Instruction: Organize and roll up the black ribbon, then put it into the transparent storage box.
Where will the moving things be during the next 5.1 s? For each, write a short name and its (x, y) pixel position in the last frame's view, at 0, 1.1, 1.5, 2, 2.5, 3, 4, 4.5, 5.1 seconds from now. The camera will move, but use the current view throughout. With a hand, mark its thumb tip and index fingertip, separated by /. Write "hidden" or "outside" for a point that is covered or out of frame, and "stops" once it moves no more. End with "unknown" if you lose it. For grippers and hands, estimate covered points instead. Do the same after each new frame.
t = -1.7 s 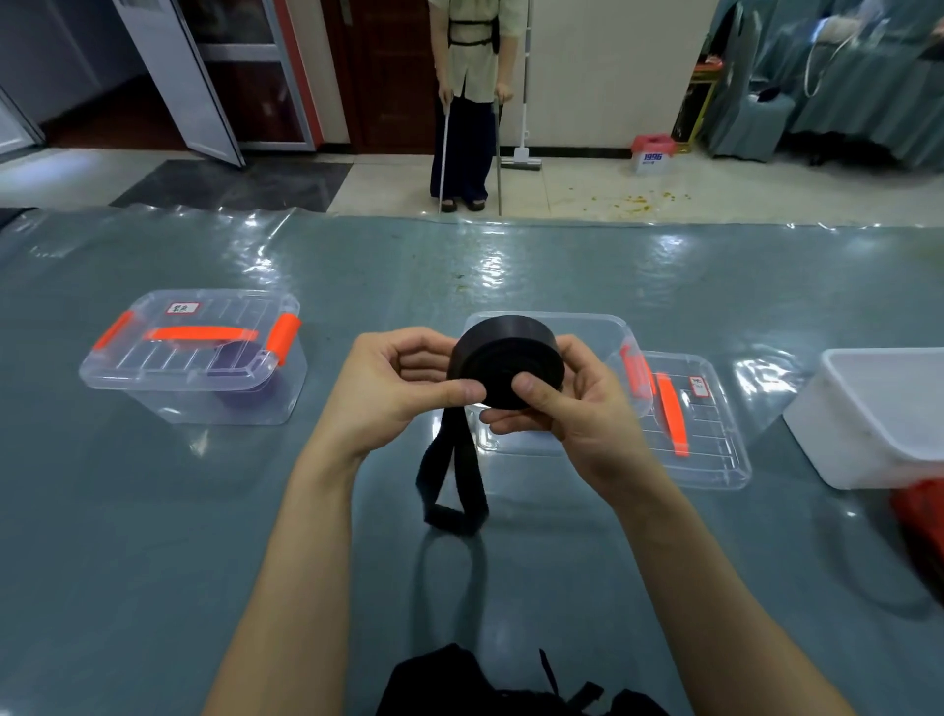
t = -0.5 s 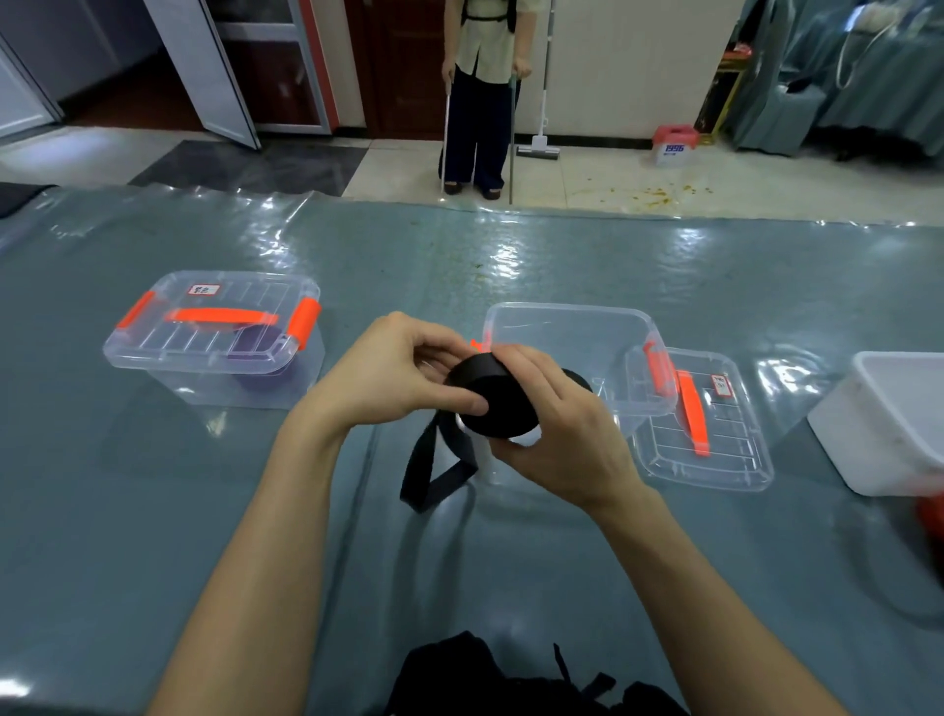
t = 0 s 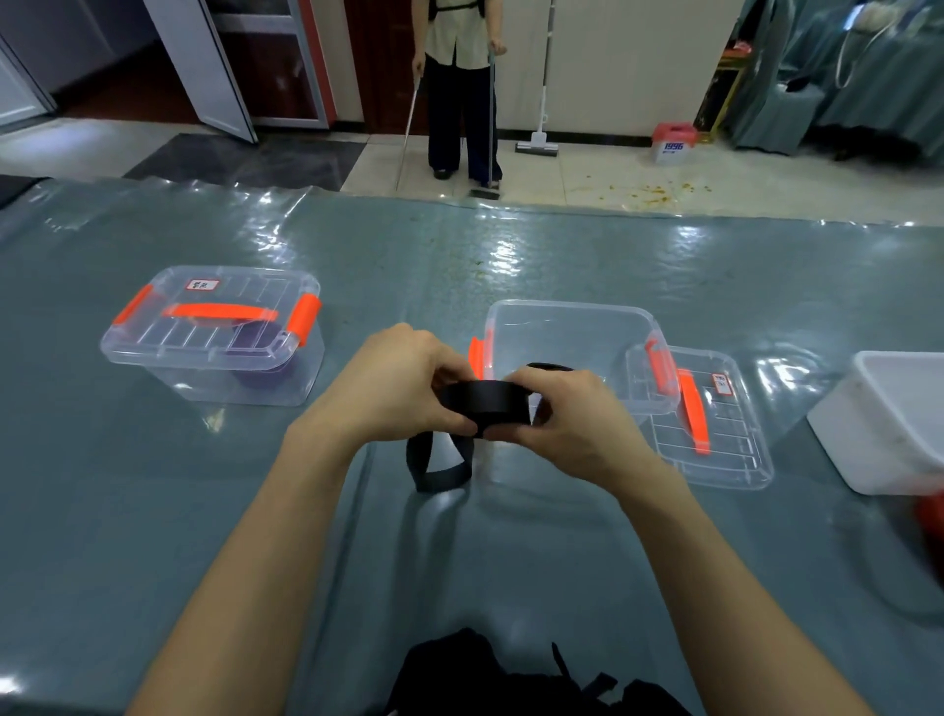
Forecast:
black ribbon roll: (485, 404) (492, 390) (538, 369) (535, 371) (500, 390) (476, 413) (504, 358) (475, 407) (496, 368)
left hand: (477, 427)/(481, 396) (466, 429)/(473, 368) (429, 494)/(442, 461) (423, 458)/(394, 447) (483, 401)/(481, 356) (459, 427)/(467, 395) (469, 396)/(472, 344) (457, 422)/(470, 385) (468, 356)/(436, 335)
right hand: (487, 431)/(500, 399) (503, 413)/(511, 344) (526, 395)/(566, 333) (530, 395)/(564, 334) (508, 402)/(518, 351) (491, 435)/(504, 369) (512, 383)/(515, 357) (480, 421)/(487, 393) (506, 389)/(506, 374)

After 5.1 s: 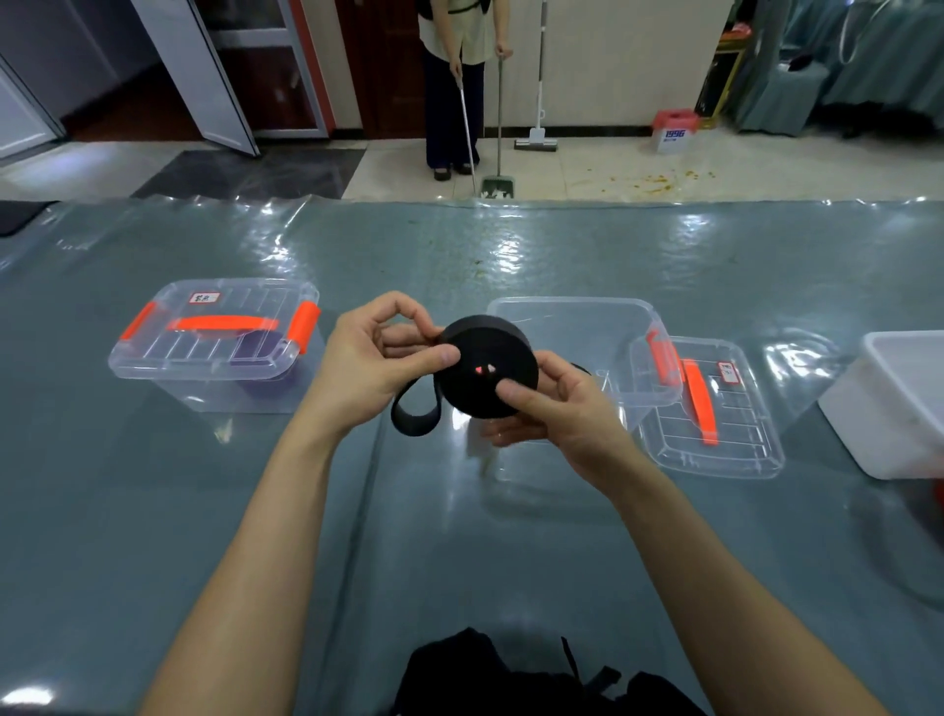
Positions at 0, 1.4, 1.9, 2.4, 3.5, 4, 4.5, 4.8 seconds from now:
black ribbon roll: (485, 366) (536, 347) (581, 325) (564, 380) stops
transparent storage box: (575, 369) (575, 369) (575, 369) (575, 369) (579, 345) (596, 348) (649, 346) (649, 346)
transparent lid with orange handle: (704, 406) (704, 406) (704, 406) (704, 406) (704, 406) (704, 405) (748, 318) (588, 307)
left hand: (458, 356)/(426, 336) (496, 332)/(497, 319) (535, 313)/(564, 308) (532, 375)/(543, 373) (587, 382)/(563, 413) (570, 382)/(559, 410) (577, 290)/(569, 291) (515, 312)/(484, 290)
right hand: (499, 387)/(501, 371) (517, 396)/(559, 319) (569, 360)/(605, 309) (564, 406)/(589, 362) (710, 394)/(697, 387) (691, 409)/(714, 416) (758, 339)/(773, 327) (667, 298)/(695, 262)

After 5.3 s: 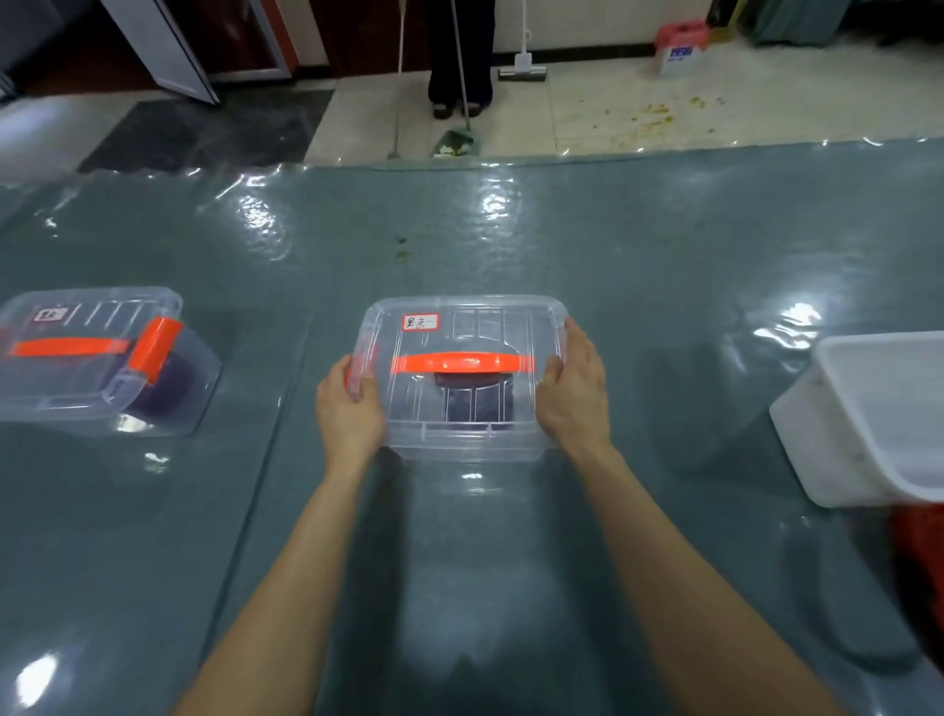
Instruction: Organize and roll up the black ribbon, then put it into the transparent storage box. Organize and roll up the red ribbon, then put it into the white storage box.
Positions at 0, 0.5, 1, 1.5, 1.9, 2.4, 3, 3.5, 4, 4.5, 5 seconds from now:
transparent storage box: (463, 402) (468, 404) (465, 405) (443, 400) stops
red ribbon: (922, 558) (922, 558) (922, 558) (922, 558) (938, 569) (893, 579) (768, 562) (780, 554) (881, 533) outside outside
left hand: (366, 369)/(364, 364) (368, 377)/(348, 364) (374, 387)/(366, 368) (596, 556)/(599, 509) (914, 608)/(837, 556) outside/(928, 626) (797, 683)/(753, 608) (791, 710)/(747, 634) (692, 588)/(696, 564) outside/(904, 537) outside
right hand: (560, 360)/(574, 322) (558, 356)/(568, 357) (556, 372)/(569, 350) (806, 626)/(803, 607) outside outside outside outside outside outside outside

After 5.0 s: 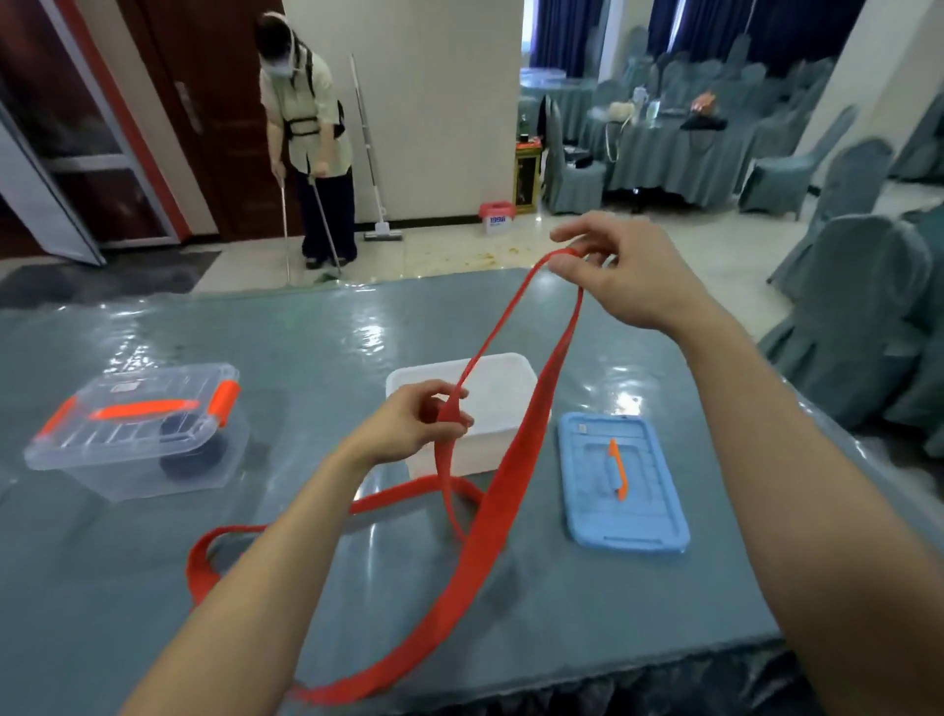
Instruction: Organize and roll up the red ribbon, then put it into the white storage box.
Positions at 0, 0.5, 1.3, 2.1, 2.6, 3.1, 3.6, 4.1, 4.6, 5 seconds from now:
red ribbon: (479, 495) (432, 300) (380, 216) outside (382, 176) (444, 257) (483, 326) (511, 342) (494, 406) (483, 397)
left hand: (459, 433)/(461, 406) (357, 173)/(371, 171) outside outside (370, 191)/(369, 141) (426, 253)/(424, 221) (448, 324)/(464, 286) (496, 354)/(497, 329) (483, 411)/(470, 391) (489, 397)/(486, 378)
right hand: (550, 260)/(553, 239) (572, 23)/(564, 36) (343, 32)/(369, 16) outside (488, 55)/(485, 16) (476, 210)/(475, 204) (510, 302)/(499, 299) (531, 309)/(528, 330) (507, 434)/(507, 374) (486, 425)/(502, 397)

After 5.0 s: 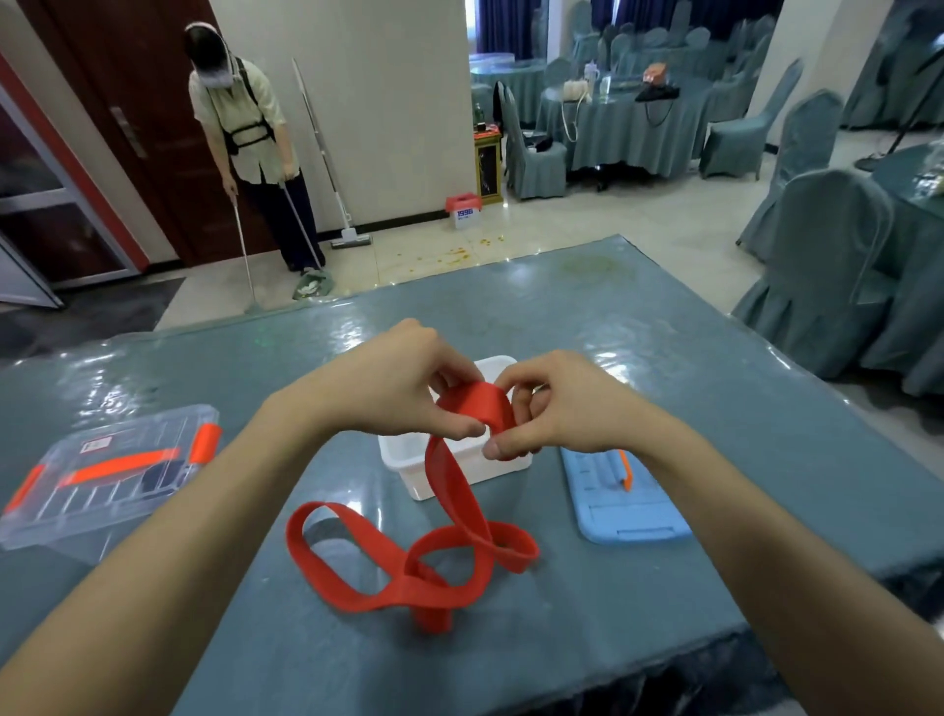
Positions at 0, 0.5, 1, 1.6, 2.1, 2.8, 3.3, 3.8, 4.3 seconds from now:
red ribbon: (475, 410) (484, 379) (494, 364) (463, 397) (470, 362) outside (447, 186) (499, 324) (485, 322)
left hand: (484, 424)/(477, 402) (475, 408)/(480, 361) (473, 398)/(478, 353) (466, 418)/(470, 376) (454, 389)/(430, 336) outside (442, 224)/(439, 169) (475, 370)/(474, 313) (457, 354)/(459, 316)
right hand: (484, 454)/(497, 421) (496, 408)/(508, 363) (497, 395)/(509, 365) (480, 430)/(486, 356) (474, 388)/(480, 348) outside (476, 223)/(477, 149) (508, 347)/(511, 309) (494, 343)/(485, 319)

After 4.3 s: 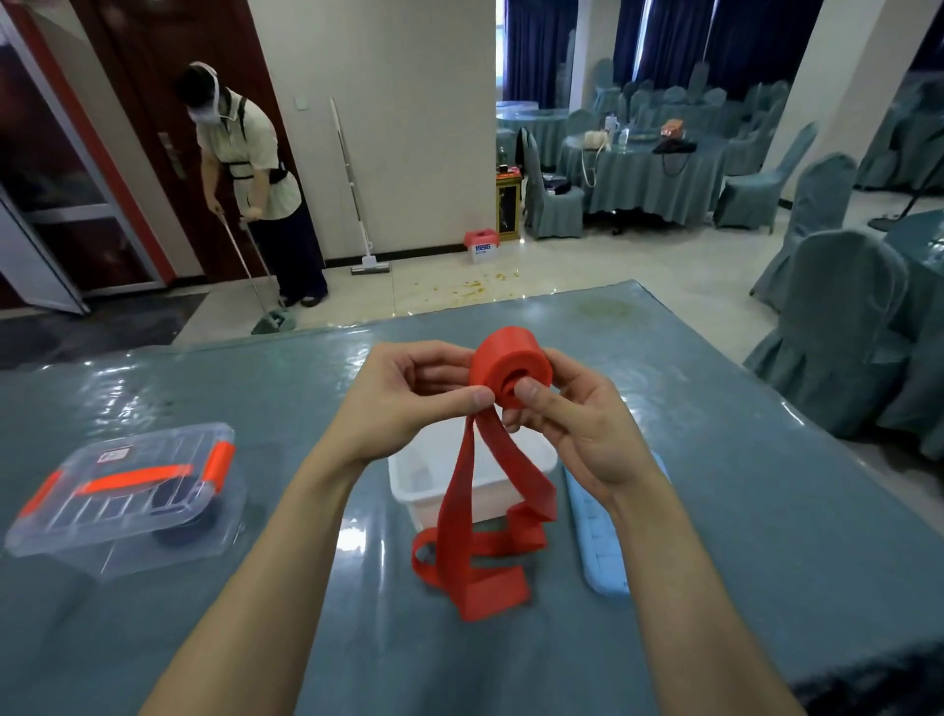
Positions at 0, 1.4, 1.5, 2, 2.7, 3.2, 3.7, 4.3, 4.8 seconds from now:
red ribbon: (510, 368) (450, 86) (444, 130) (455, 292) (449, 318) (466, 322) (449, 371) (478, 291) (462, 353)
left hand: (482, 396)/(486, 360) (419, 101)/(412, 49) (427, 173)/(428, 123) (421, 314)/(432, 268) (428, 313)/(425, 284) (434, 320)/(439, 284) (444, 377)/(450, 336) (461, 328)/(443, 285) (454, 377)/(446, 329)
right hand: (519, 389)/(509, 363) (480, 103)/(461, 92) (462, 157)/(450, 143) (463, 304)/(467, 271) (462, 342)/(462, 300) (472, 322)/(471, 294) (456, 390)/(461, 333) (475, 319)/(481, 287) (469, 374)/(476, 328)

